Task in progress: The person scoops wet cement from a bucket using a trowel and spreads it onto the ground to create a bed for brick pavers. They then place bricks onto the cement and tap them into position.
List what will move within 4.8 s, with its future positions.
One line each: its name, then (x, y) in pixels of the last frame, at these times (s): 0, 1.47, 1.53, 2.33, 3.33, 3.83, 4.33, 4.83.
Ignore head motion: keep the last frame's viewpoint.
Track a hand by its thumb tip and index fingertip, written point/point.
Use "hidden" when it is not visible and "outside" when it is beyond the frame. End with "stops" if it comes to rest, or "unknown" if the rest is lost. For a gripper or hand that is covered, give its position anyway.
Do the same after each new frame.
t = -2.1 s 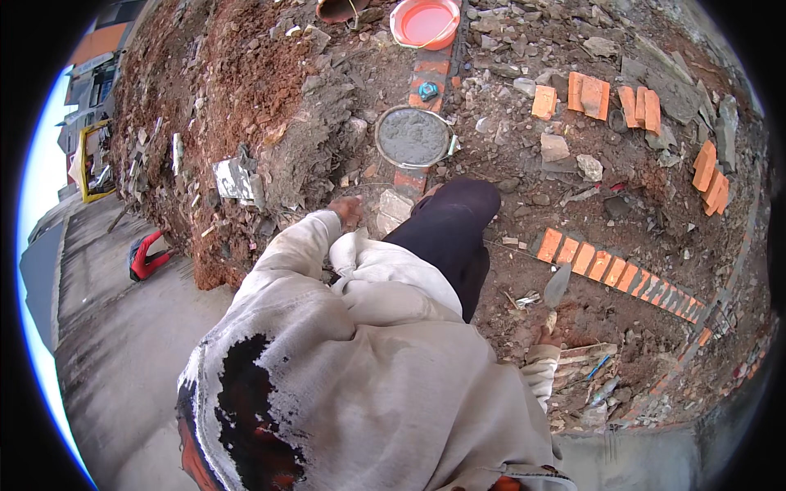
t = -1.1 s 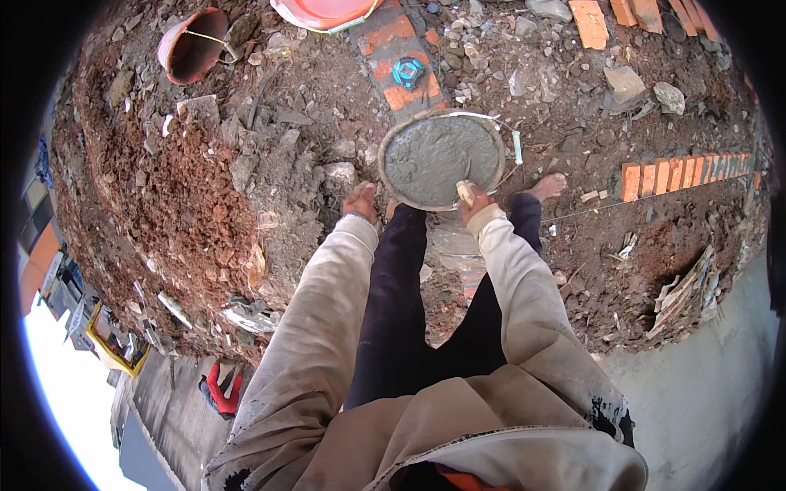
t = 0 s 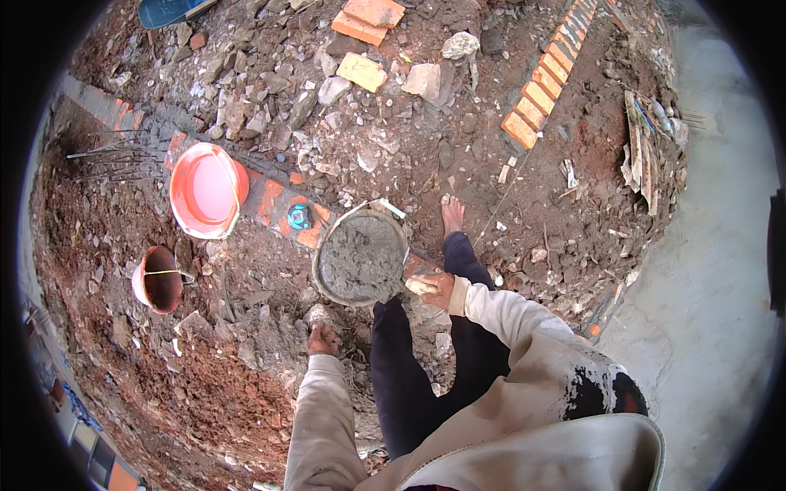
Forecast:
steel trowel with wooden handle: (391, 280) (570, 68) (569, 68) (569, 67) (566, 66) (570, 68) (573, 63) (579, 62)
left hand: (312, 324)/(321, 322) (393, 37)/(371, 56) (391, 37)/(372, 58) (375, 45)/(365, 62) (347, 57)/(344, 67) (369, 47)/(365, 57) (350, 56)/(343, 69) (349, 57)/(343, 69)
right hand: (421, 300)/(409, 277) (578, 102)/(578, 94) (581, 99)/(579, 90) (586, 92)/(580, 81) (584, 93)/(579, 82) (590, 96)/(584, 85) stops

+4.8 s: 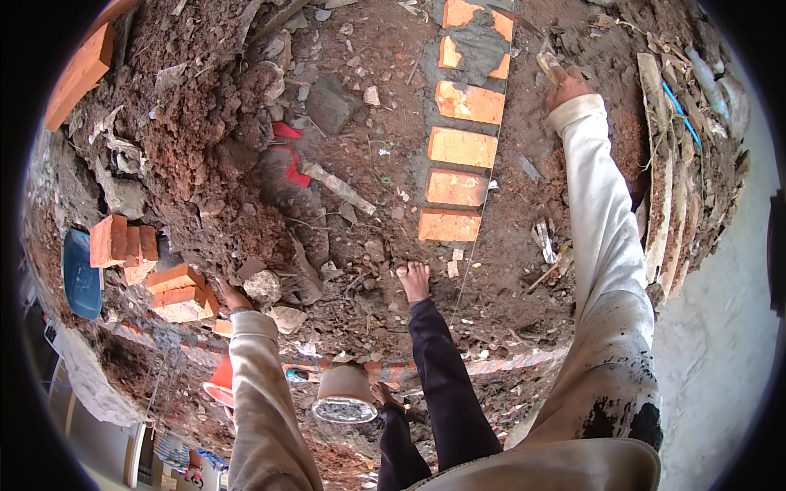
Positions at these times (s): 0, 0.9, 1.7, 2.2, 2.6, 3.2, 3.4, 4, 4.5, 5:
steel trowel with wooden handle: (521, 25) (518, 45) (512, 73) (506, 82) (512, 85) (501, 99) (501, 90) (502, 126) (491, 105) (473, 108)
right hand: (556, 90)/(547, 62) (528, 93)/(538, 80) (550, 129)/(546, 104) (548, 139)/(537, 109) (547, 131)/(531, 106) (538, 158)/(532, 132) (539, 146)/(533, 121) (528, 174)/(536, 160) (498, 147)/(494, 152) (502, 151)/(510, 139)

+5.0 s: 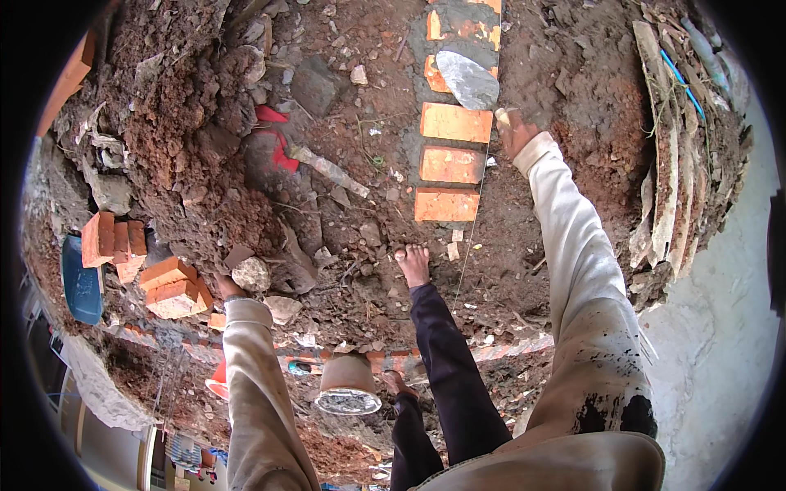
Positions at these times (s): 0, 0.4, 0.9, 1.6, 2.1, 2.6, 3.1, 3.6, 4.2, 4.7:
steel trowel with wooden handle: (470, 81) (486, 29) (479, 39) (486, 4) (474, 35) (484, 42) (513, 58) (486, 50) (485, 74) (453, 75)
right hand: (503, 124)/(511, 112) (497, 75)/(509, 70) (489, 66)/(499, 76) (501, 29)/(500, 40) (498, 66)/(508, 63) (494, 77)/(504, 83) (515, 106)/(528, 103) (519, 109)/(521, 86) (495, 117)/(505, 114) (462, 118)/(473, 117)

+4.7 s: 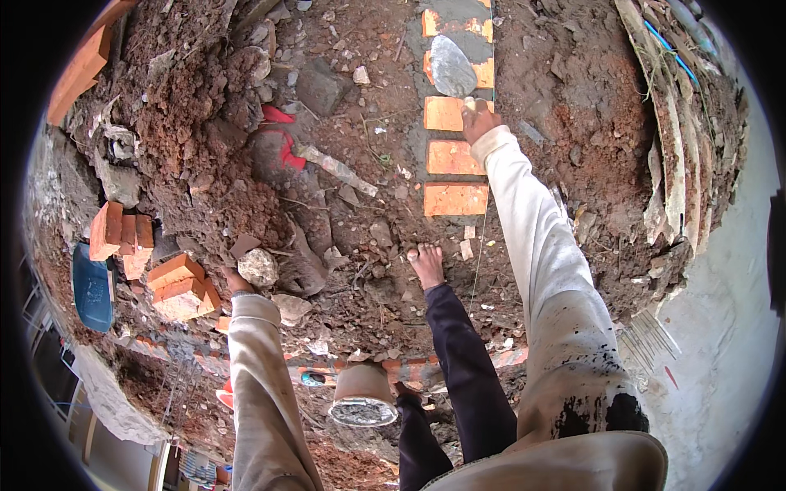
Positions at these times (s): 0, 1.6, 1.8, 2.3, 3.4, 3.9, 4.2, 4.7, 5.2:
steel trowel with wooden handle: (453, 69) (378, 398) (374, 427) (461, 277) (494, 87) (507, 95) (510, 102) (509, 106) (492, 116)
rough whitish stone: (257, 268) (257, 268) (257, 268) (257, 268) (433, 223) (390, 155) (389, 144) stops
left hand: (219, 263)/(233, 257) (420, 443)/(422, 438) (406, 443)/(408, 439) (379, 413)/(385, 413) (430, 234)/(420, 211) (396, 175)/(385, 182) (421, 236)/(401, 229) (381, 291)/(371, 282) (398, 309)/(388, 300)
right hand: (465, 109)/(476, 108) (398, 407)/(391, 396) (392, 428)/(383, 419) (512, 324)/(507, 297) (542, 135)/(532, 114) (546, 137)/(538, 115) (547, 144)/(538, 120) (549, 148)/(540, 125) (519, 171)/(521, 148)

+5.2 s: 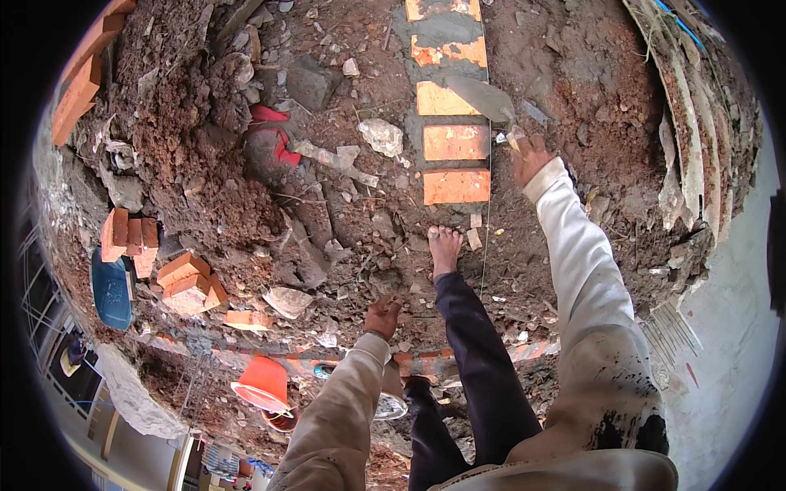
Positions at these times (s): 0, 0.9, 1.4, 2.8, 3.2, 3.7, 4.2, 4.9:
steel trowel with wooden handle: (484, 99) (480, 100) (485, 107) (383, 387) (391, 400) (393, 373) (479, 112) (482, 140)
left hand: (400, 304)/(392, 295) (395, 317)/(390, 309) (397, 324)/(392, 316) (431, 433)/(432, 427) (422, 432)/(425, 426) (395, 424)/(395, 418) (391, 393)/(391, 386) (387, 393)/(387, 386)
right hand: (518, 156)/(518, 131) (490, 140)/(487, 140) (497, 152)/(500, 148) (410, 402)/(403, 391) (411, 405)/(403, 394) (449, 396)/(436, 376) (529, 159)/(526, 137) (516, 197)/(517, 176)

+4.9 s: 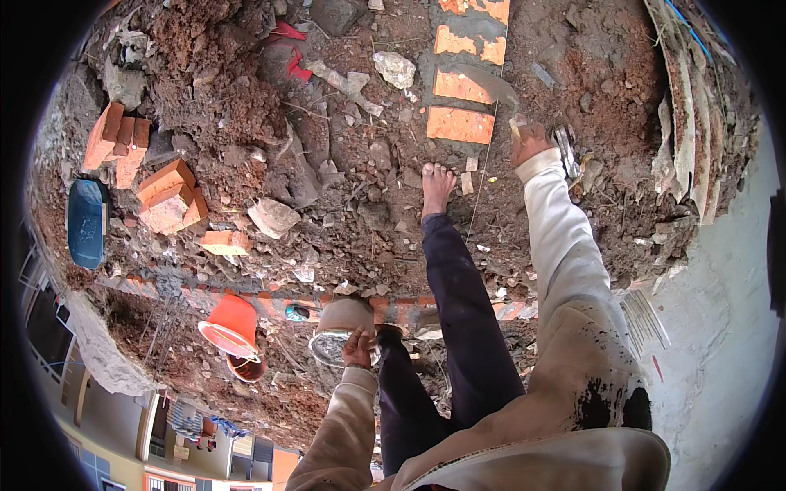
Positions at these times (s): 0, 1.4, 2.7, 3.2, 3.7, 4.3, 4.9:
steel trowel with wooden handle: (491, 86) (470, 89) (467, 108) (321, 284) (362, 337) (364, 364) (487, 137)
left hand: (364, 333)/(364, 327) (361, 324)/(360, 317) (368, 339)/(368, 331) (375, 377)/(376, 371) (365, 380)/(366, 372) (371, 380)/(371, 374) (383, 352)/(383, 345)
right hand: (517, 143)/(520, 124) (493, 133)/(503, 126) (484, 163)/(489, 163) (369, 325)/(362, 310) (385, 353)/(380, 340) (387, 376)/(383, 363) (529, 185)/(528, 161)

